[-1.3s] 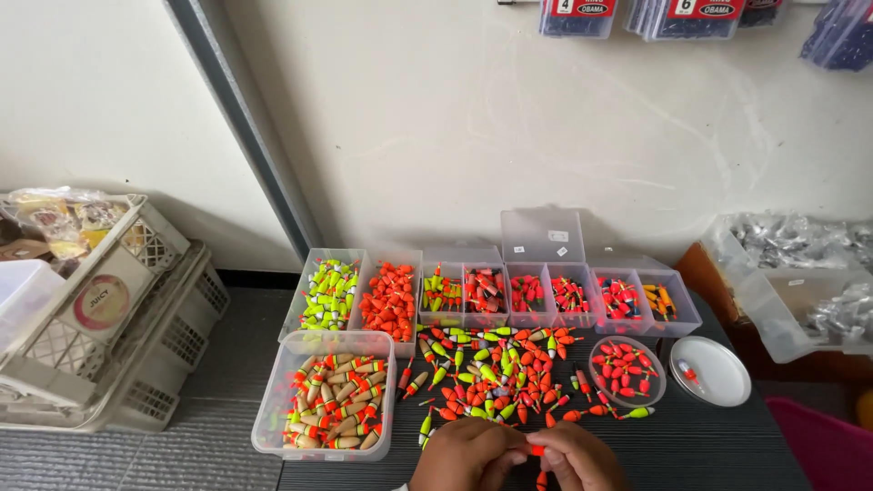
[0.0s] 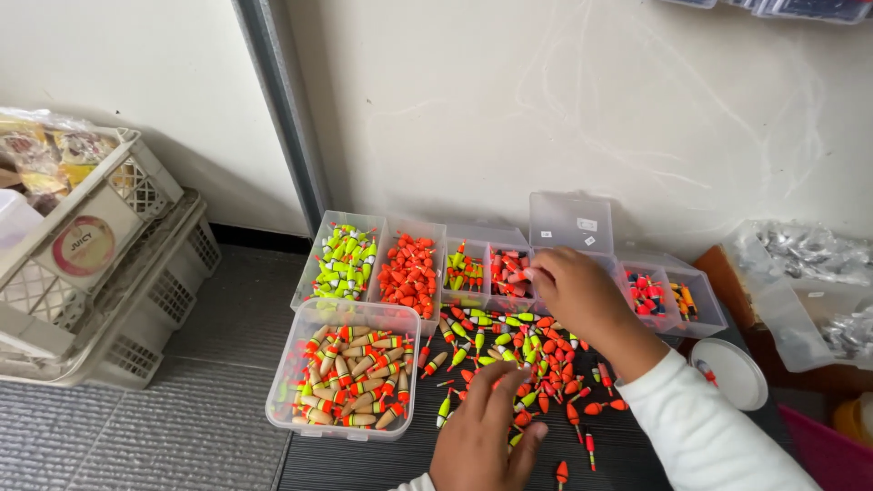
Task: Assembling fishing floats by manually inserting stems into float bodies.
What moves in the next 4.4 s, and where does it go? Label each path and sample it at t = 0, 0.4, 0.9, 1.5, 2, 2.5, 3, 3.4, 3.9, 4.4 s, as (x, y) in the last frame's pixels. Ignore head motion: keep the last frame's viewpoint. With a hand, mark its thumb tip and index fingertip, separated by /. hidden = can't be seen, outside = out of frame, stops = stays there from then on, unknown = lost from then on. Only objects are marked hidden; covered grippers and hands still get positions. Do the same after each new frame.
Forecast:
brown float with orange band: (525, 274) (498, 265) hidden hidden hidden hidden hidden hidden hidden hidden
brown float with orange band: (424, 355) (424, 355) (430, 352) (550, 440) (557, 432) stops
left hand: (543, 422)/(526, 370) (554, 460)/(558, 414) outside/(587, 481) (552, 430)/(529, 438) (553, 429)/(548, 430) (549, 421)/(547, 422) (548, 424)/(543, 421) (546, 416)/(544, 411) (545, 415)/(544, 410) (541, 423)/(547, 420)
right hand: (534, 270)/(544, 288) (504, 263)/(506, 259) (455, 344)/(438, 346) (564, 450)/(561, 438) (582, 439)/(576, 439) (577, 438)/(570, 431) stops

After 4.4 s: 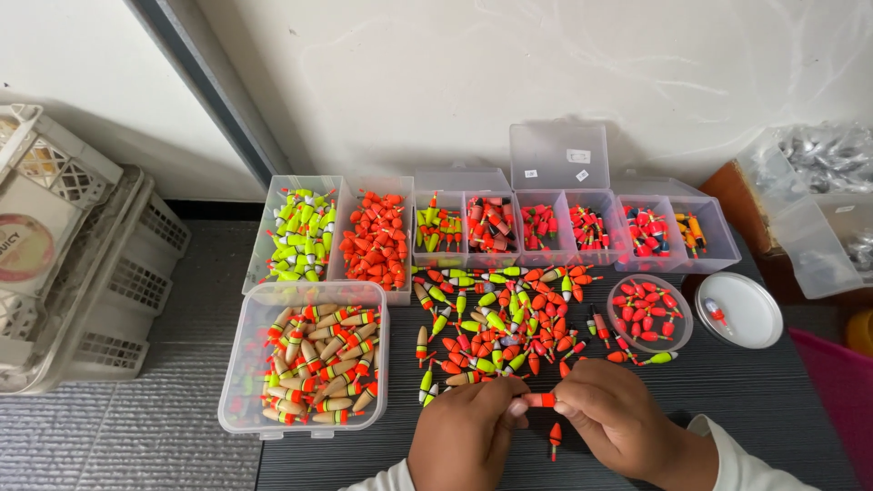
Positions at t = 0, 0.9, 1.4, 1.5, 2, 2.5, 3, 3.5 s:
brown float with orange band: (539, 400) (506, 237) hidden hidden hidden hidden hidden hidden
brown float with orange band: (600, 327) (600, 327) (599, 323) (592, 325) (563, 452) (570, 472) (572, 478) (569, 463)
left hand: (519, 400)/(528, 396) (534, 437)/(540, 414) outside (560, 489)/(572, 479) (557, 464)/(536, 456) (562, 478)/(547, 459) (563, 471)/(556, 458) (565, 461)/(562, 449)
right hand: (563, 405)/(558, 402) (520, 241)/(531, 241) (602, 324)/(619, 333) (595, 324)/(611, 337) (584, 466)/(558, 436) (573, 476)/(583, 470) (571, 487)/(571, 487) (566, 467)/(574, 471)

